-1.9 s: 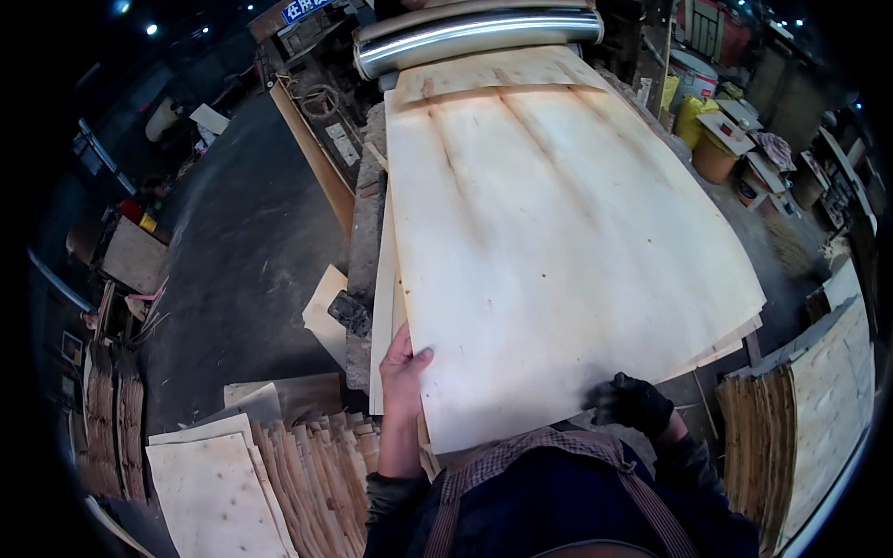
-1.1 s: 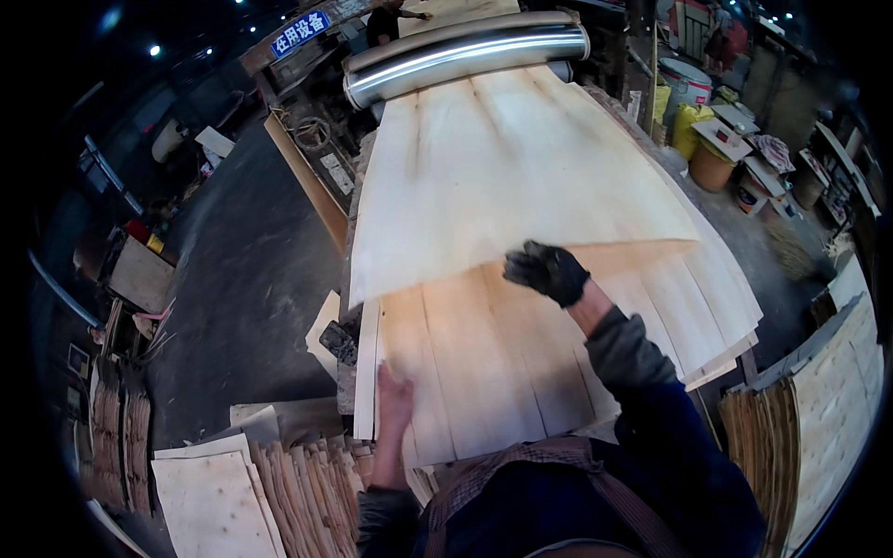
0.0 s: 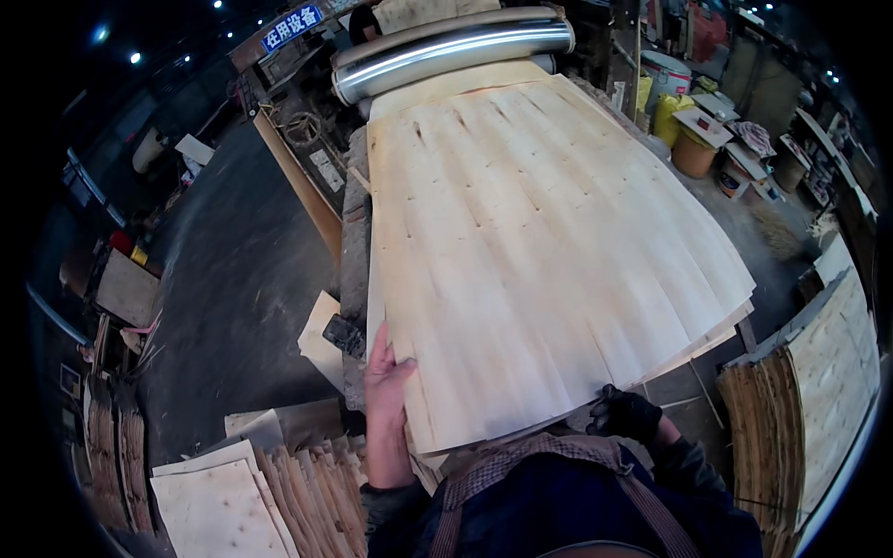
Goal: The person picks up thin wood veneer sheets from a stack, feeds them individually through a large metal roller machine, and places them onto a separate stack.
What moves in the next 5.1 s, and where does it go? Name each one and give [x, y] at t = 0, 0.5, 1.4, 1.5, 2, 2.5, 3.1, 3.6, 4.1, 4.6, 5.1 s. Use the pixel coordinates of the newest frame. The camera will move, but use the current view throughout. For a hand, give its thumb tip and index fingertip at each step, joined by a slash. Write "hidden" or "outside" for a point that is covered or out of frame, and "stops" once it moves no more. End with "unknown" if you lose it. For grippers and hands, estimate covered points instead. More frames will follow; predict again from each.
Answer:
veneer sheet with small splits: [537, 244] [550, 176] [483, 87] [483, 87] hidden hidden hidden hidden hidden hidden hidden
light wood veneer sheet: hidden [513, 365] [553, 257] [551, 244] [546, 206] [510, 142] [488, 90] hidden hidden hidden hidden
veneer sheet with dark knots: hidden hidden hidden hidden [516, 399] [544, 312] [555, 242] [566, 196] [553, 123] [502, 80] [502, 80]
veneer sheet with large brown knots: hidden hidden hidden hidden hidden hidden hidden [515, 409] [544, 310] [565, 252] [551, 235]
left hand: [415, 364]/[387, 326] [379, 334]/[358, 321] [415, 362]/[399, 331] [415, 353]/[398, 317] [370, 316]/[363, 300] [429, 372]/[398, 359] [402, 365]/[393, 333] [362, 316]/[361, 295] [429, 376]/[399, 360] [425, 369]/[412, 334] [406, 351]/[387, 314]
right hand: [611, 386]/[598, 403] [560, 283]/[557, 286] [582, 374]/[561, 372] [596, 385]/[575, 389] [585, 329]/[578, 337] [518, 213]/[515, 213] [581, 381]/[561, 382] [596, 356]/[589, 360] [522, 225]/[523, 228] [564, 360]/[546, 356] [621, 389]/[609, 393]

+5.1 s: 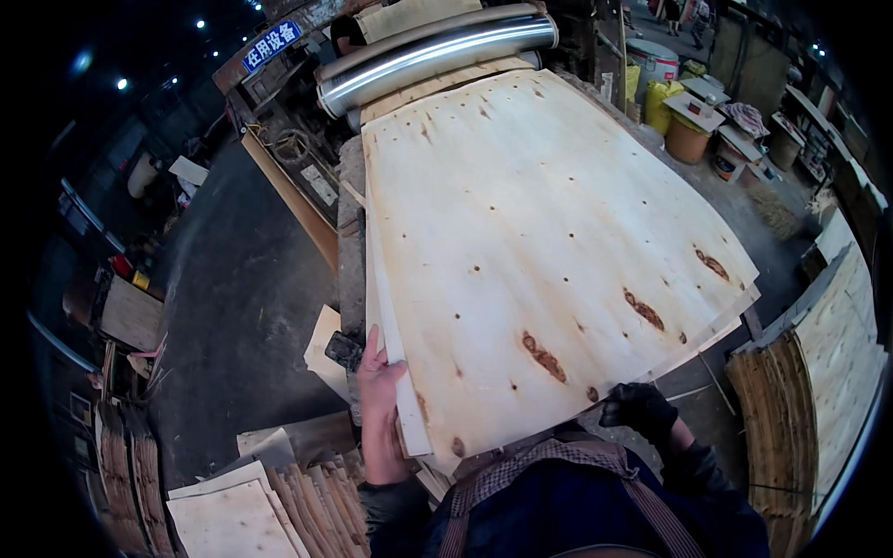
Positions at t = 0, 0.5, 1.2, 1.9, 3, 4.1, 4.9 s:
veneer sheet with large brown knots: [537, 244] [522, 186] [472, 103] hidden hidden hidden hidden
veneer sheet with small knots: hidden [526, 372] [532, 257] [524, 211] [460, 93] hidden hidden
mottled veneer sheet: hidden hidden hidden [517, 392] [545, 253] [505, 145] [449, 87]
split white veneer sheet: hidden hidden hidden hidden hidden [536, 303] [526, 247]
left hand: [406, 366]/[384, 331] [386, 375]/[387, 369] [399, 378]/[384, 346] [356, 359]/[351, 348] [440, 375]/[423, 339] [432, 402]/[401, 386] [396, 379]/[384, 360]
right hand: [625, 389]/[613, 395] [541, 293]/[535, 295] [535, 346]/[519, 347] [577, 314]/[570, 319] [596, 383]/[571, 396] [535, 224]/[528, 221] [570, 393]/[566, 400]

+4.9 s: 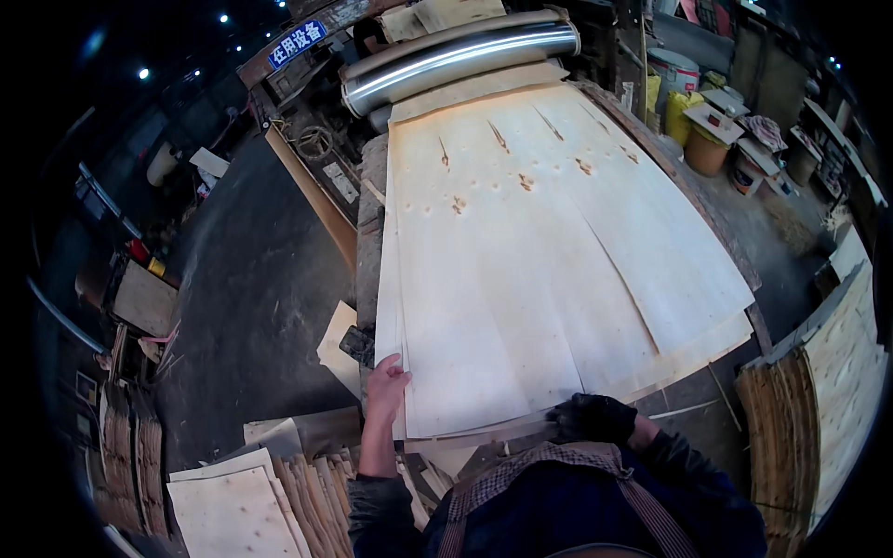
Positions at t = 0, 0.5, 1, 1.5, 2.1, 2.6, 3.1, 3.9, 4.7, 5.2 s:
split white veneer sheet: [544, 251] [551, 202] [525, 146] [494, 98] hidden hidden hidden hidden hidden hidden
white veneer sheet with orange knots: hidden [505, 406] [525, 312] [542, 258] [547, 252] [548, 242] [531, 238] stops
left hand: [409, 375]/[398, 355] [407, 378]/[405, 374] [421, 390]/[411, 380] [385, 391]/[378, 384] [413, 396]/[409, 387] [413, 387]/[401, 381] [427, 362]/[398, 360] [427, 362]/[401, 363] [449, 383]/[430, 377] [597, 309]/[587, 292]
right hand: [579, 399]/[575, 405] [554, 327]/[552, 331] [511, 248]/[506, 249] [599, 396]/[581, 397] [645, 386]/[629, 395] [682, 339]/[671, 335] [627, 315]/[636, 293] [627, 319]/[635, 298] [733, 338]/[741, 322] [741, 321]/[746, 308]

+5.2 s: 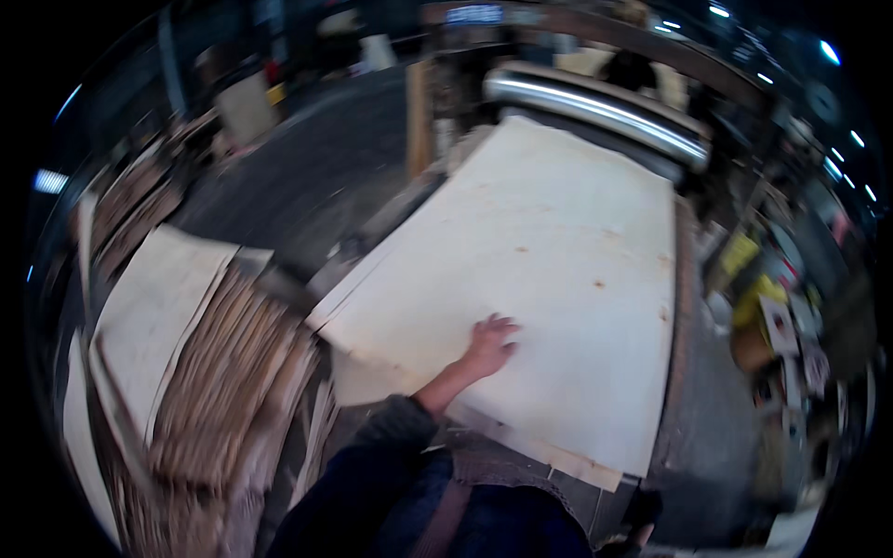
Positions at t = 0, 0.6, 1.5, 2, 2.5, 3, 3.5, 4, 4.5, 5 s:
narrow veneer strip: [119, 412] [119, 412] [119, 412] [114, 434] [92, 428] [92, 428] hidden hidden hidden hidden
bundle of tan veneer sheets: hidden [88, 466] [88, 466] [88, 466] [88, 468] [94, 475] [121, 503] [157, 529] [155, 532] [146, 530]
left hand: [509, 346]/[513, 328] [240, 374]/[220, 355] [150, 532]/[130, 531] [123, 498]/[104, 483] [103, 489]/[92, 477] [113, 491]/[103, 479] unknown
right hand: [640, 491]/[655, 485] [585, 352]/[590, 338] [158, 401]/[157, 397] [111, 448]/[112, 448] [98, 466]/[98, 466] [106, 469]/[105, 458] [153, 459]/[145, 452] [206, 497]/[198, 472] outside/[195, 531] outside

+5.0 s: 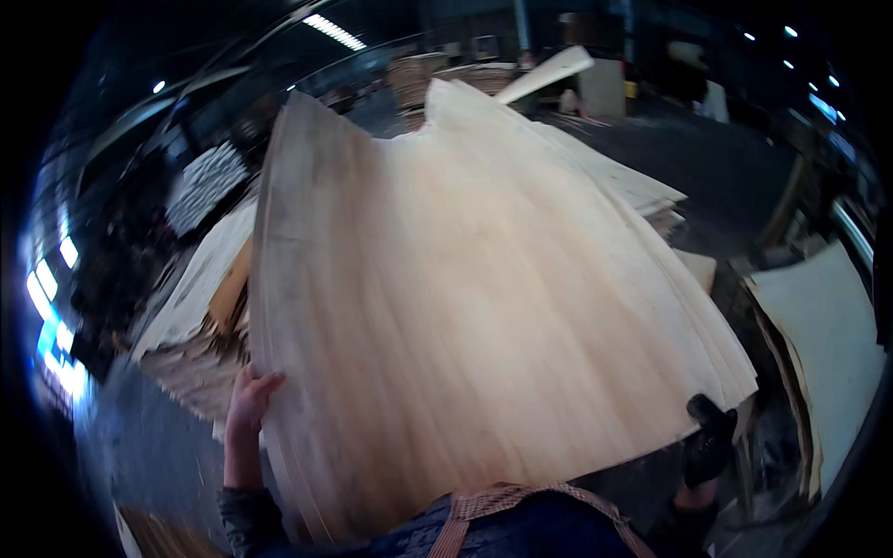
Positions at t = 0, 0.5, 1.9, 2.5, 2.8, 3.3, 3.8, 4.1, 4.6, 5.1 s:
bundle of tan veneer sheets: [467, 307] [725, 281] [838, 341] [850, 352] [856, 364] [860, 364] [852, 355] [854, 338] [837, 316] [835, 325]
left hand: [278, 378]/[281, 366] [498, 277]/[495, 256] [768, 263]/[764, 260] [827, 397]/[835, 395] [828, 452]/[841, 445] [830, 446]/[842, 437] [823, 443]/[831, 442] [791, 335]/[795, 331] [746, 280]/[745, 276] [753, 265]/[754, 265]
right hand: [701, 417]/[695, 407] [800, 467]/[801, 456] [787, 521]/[788, 535] [811, 479]/[815, 488] unknown

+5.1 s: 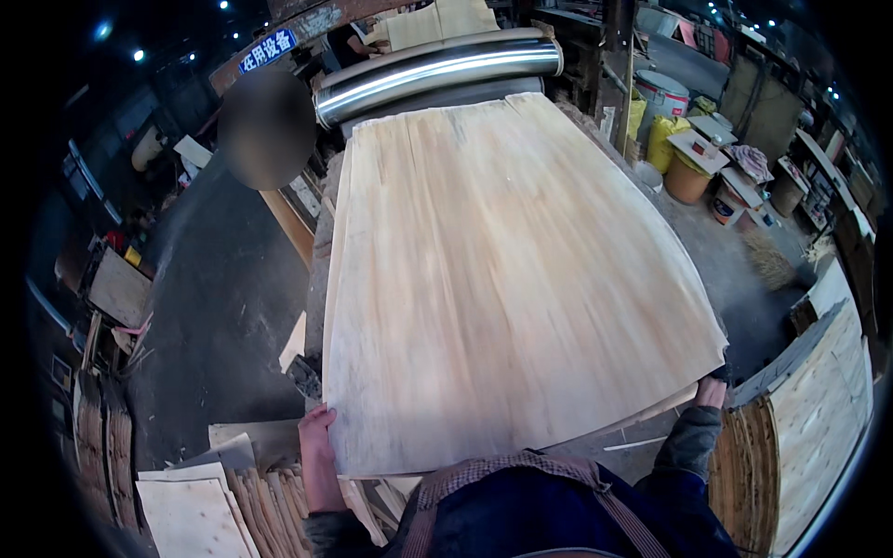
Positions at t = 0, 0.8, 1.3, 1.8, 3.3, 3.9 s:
bundle of tan veneer sheets: [495, 279] [533, 371] stops
tan veneer sheet: [495, 272] [503, 240] [485, 207] [474, 172] hidden hidden
tan veneer sheet: hidden [526, 422] [526, 422] [526, 422] [478, 226] [466, 157]
left hand: [333, 409]/[332, 399] [282, 339]/[291, 331] [304, 291]/[311, 284] [313, 239]/[307, 230] [316, 343]/[313, 336] [361, 400]/[346, 385]
right hand: [720, 380]/[709, 385] [734, 296]/[730, 292] [706, 247]/[696, 250] [639, 195]/[635, 193] [555, 322]/[551, 326] [512, 313]/[507, 302]

